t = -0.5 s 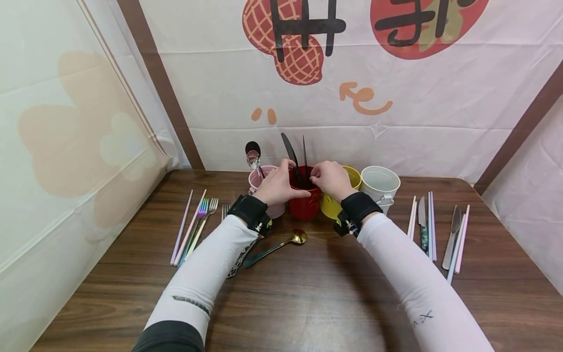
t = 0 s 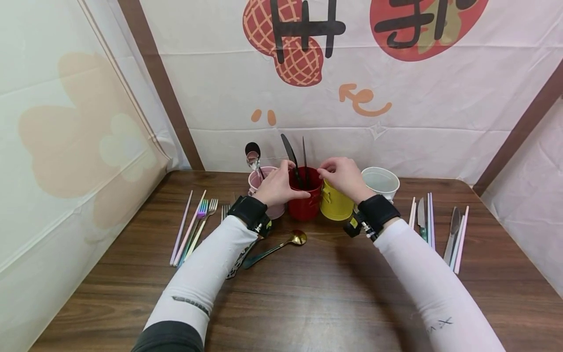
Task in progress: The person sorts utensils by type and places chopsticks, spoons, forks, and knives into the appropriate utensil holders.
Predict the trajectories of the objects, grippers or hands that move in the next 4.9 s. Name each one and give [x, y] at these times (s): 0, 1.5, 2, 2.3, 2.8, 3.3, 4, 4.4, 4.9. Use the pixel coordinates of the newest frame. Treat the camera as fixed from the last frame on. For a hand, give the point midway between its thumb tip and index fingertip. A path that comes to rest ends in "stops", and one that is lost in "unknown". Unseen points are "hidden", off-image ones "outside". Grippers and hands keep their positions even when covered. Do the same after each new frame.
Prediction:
knife with green patterned handle: [422, 221] [422, 221] [422, 233] [423, 234] [431, 226] [438, 205] [426, 151] [399, 124] [336, 148]
right hand: [307, 171] [414, 234] [411, 235] [411, 236] [418, 226] [422, 203] [410, 152] [378, 131] [321, 156]

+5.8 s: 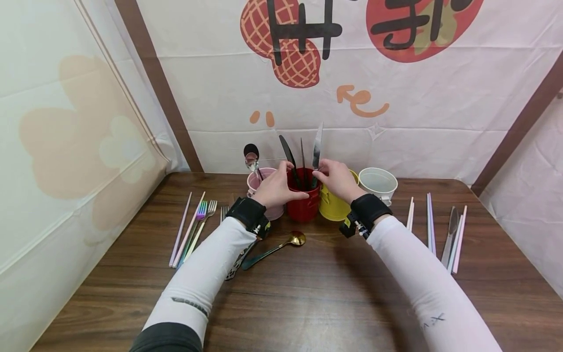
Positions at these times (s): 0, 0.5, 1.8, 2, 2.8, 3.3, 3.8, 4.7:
knife with green patterned handle: [316, 162] [302, 165] [296, 154] stops
white chopstick: [411, 220] [411, 220] [411, 220] [411, 220] [411, 220] [405, 237] [408, 239] [413, 240]
left hand: [289, 180] [289, 180] [303, 170] [320, 173] [326, 180] stops
right hand: [303, 174] [298, 178] [380, 174] [393, 189] [399, 234] stops

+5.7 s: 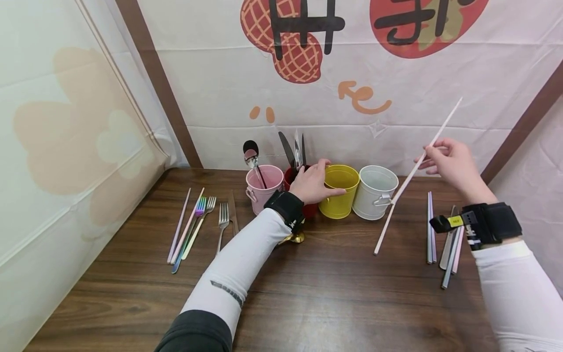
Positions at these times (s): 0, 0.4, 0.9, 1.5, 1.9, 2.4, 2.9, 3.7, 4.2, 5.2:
white chopstick: [428, 150] [420, 122] [365, 148] [358, 160] [338, 158] stops
white chopstick: [386, 224] [386, 224] [386, 224] [386, 224] [386, 224] [386, 224] [386, 223] [398, 232] [414, 218] [431, 137]
right hand: [412, 148] [399, 126] [354, 146] [343, 168] [356, 166] [395, 185] [380, 215] [384, 223] [400, 209] [416, 134]

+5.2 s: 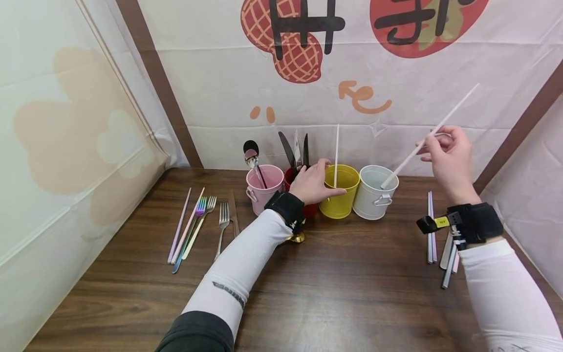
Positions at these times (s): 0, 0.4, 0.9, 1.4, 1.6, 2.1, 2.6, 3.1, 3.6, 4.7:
white chopstick: [430, 136] [403, 127] [369, 149] [356, 158] [356, 158] [343, 157] stops
right hand: [416, 133] [388, 128] [354, 153] [342, 167] [342, 167] [343, 168] [381, 168] [429, 196] [426, 217] [424, 223]

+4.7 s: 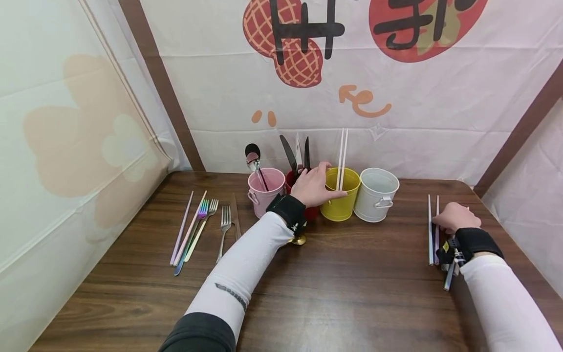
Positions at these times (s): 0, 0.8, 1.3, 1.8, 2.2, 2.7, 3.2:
purple chopstick: [437, 230] [445, 204] [429, 144] [390, 128] [357, 148] [344, 161] [344, 161]
right hand: [425, 225] [437, 200] [424, 137] [375, 131] [345, 154] [337, 170] [341, 171]

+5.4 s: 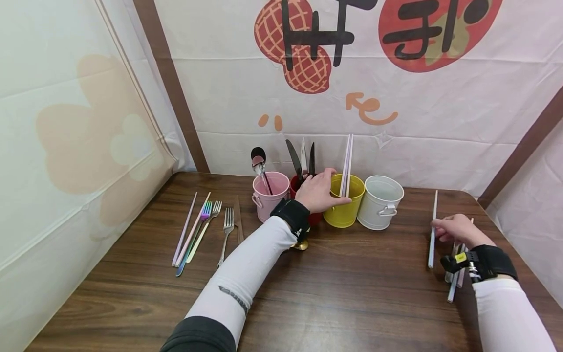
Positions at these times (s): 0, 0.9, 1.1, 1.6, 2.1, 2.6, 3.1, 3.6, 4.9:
light blue chopstick: hidden [423, 153] [416, 145] [383, 157] [360, 166] [351, 169] stops

